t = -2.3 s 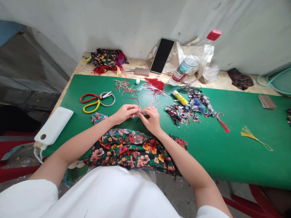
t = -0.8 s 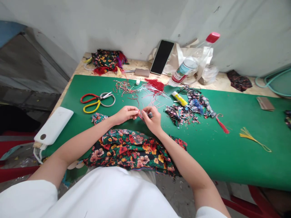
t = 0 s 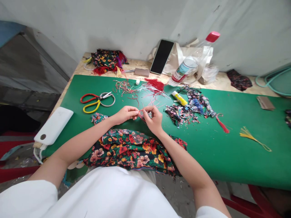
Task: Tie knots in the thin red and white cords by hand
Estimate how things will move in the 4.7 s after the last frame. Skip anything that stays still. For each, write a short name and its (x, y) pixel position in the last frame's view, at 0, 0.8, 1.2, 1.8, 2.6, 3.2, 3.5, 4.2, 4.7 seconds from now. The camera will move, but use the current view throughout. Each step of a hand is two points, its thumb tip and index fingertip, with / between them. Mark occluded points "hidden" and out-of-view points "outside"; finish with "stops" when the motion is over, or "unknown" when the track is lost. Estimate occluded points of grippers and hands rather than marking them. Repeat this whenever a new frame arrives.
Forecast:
right hand: (144, 110)/(144, 112) (144, 110)/(146, 109) (144, 111)/(144, 112) (143, 111)/(143, 112) (140, 112)/(142, 114) (142, 112)/(142, 114) (142, 112)/(143, 111) (139, 114)/(139, 113) (140, 112)/(141, 114)

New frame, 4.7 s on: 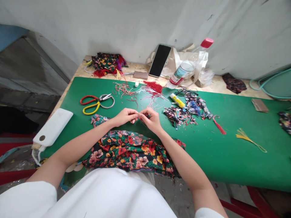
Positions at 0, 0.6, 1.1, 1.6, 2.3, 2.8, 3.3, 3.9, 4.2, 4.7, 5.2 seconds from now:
left hand: (141, 115)/(140, 118) (140, 114)/(139, 117) (135, 106)/(134, 108) (136, 110)/(134, 111) (139, 114)/(137, 116) (138, 111)/(136, 112) (138, 109)/(137, 112) (138, 110)/(138, 111) (139, 112)/(139, 115) stops
right hand: (139, 113)/(139, 116) (138, 116)/(138, 111) (139, 113)/(141, 120) (145, 114)/(149, 121) (144, 112)/(145, 113) (146, 109)/(146, 112) (142, 111)/(143, 113) (141, 113)/(141, 115) (141, 112)/(139, 112) (140, 112)/(140, 114) (151, 106)/(150, 108)

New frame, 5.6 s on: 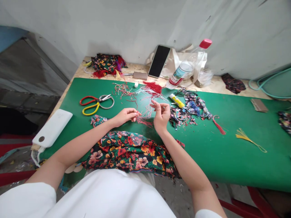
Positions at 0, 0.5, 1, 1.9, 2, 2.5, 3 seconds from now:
right hand: (158, 103)/(158, 106) (146, 109)/(146, 112) (139, 113)/(139, 115) stops

